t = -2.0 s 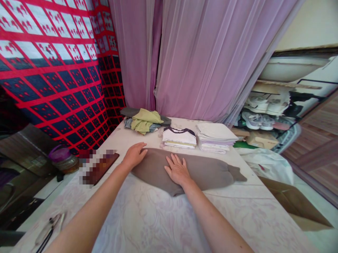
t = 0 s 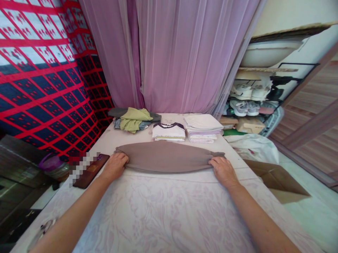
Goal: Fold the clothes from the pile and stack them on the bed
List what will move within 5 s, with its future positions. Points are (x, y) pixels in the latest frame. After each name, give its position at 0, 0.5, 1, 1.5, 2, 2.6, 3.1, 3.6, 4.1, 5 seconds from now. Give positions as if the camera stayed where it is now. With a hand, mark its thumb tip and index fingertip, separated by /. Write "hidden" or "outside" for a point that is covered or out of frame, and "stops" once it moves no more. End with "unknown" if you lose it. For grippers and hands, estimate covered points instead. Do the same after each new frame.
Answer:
left hand: (121, 165)/(126, 164) (137, 168)/(141, 165) (138, 169)/(140, 170) (138, 171)/(138, 171) (170, 176)/(174, 168) (171, 175)/(173, 165) (171, 176)/(173, 166) (172, 176)/(173, 165) stops
right hand: (216, 166)/(209, 165) (192, 172)/(188, 167) (185, 172)/(181, 172) (189, 173)/(182, 171) (220, 166)/(216, 161) (222, 166)/(214, 162) (192, 159)/(191, 150) (218, 150)/(218, 145) (219, 151)/(220, 148) (191, 154)/(190, 146)

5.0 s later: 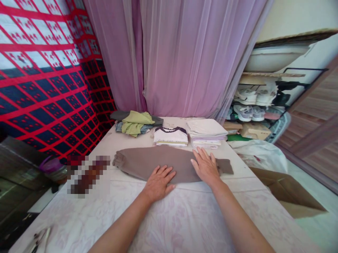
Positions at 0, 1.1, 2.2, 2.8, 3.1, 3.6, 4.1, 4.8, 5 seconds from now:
left hand: (175, 186)/(176, 173) (133, 166)/(137, 162) (132, 166)/(137, 164) (135, 167)/(137, 165) (135, 166)/(138, 165) (136, 166)/(138, 165) (136, 167)/(138, 165) (134, 167)/(136, 165) (134, 168)/(135, 164)
right hand: (193, 160)/(192, 152) (190, 165)/(190, 161) (195, 171)/(193, 171) (195, 171)/(193, 168) (195, 171)/(193, 168) (196, 171)/(195, 169) (196, 174)/(196, 171) (196, 175)/(194, 170) (197, 175)/(193, 171)

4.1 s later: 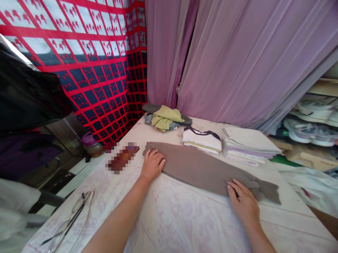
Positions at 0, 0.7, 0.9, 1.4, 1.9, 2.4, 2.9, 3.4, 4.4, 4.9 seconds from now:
gray-brown sweatpants: (196, 168) (196, 168) (196, 168) (196, 168) (194, 167) (199, 162) (201, 160) (194, 172) (198, 171) (197, 170)
left hand: (164, 160)/(165, 159) (162, 160)/(162, 158) (162, 160)/(162, 157) (162, 160)/(161, 160) (161, 169)/(165, 166) (162, 158)/(163, 156) (154, 152)/(157, 150) unknown
right hand: (229, 187)/(227, 183) (230, 188)/(225, 182) (231, 188)/(225, 182) (233, 190)/(225, 184) (257, 201)/(239, 188) (245, 196)/(239, 186) (267, 188)/(258, 178) (265, 177)/(256, 170) (195, 189)/(193, 185) (195, 188)/(193, 189)

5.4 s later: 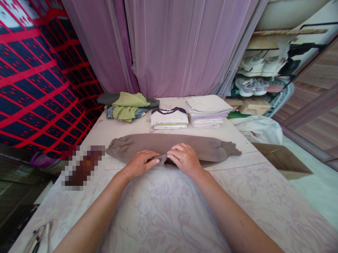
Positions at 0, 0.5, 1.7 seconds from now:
right hand: (168, 155)/(167, 156) (172, 157)/(169, 152) (173, 166)/(169, 164)

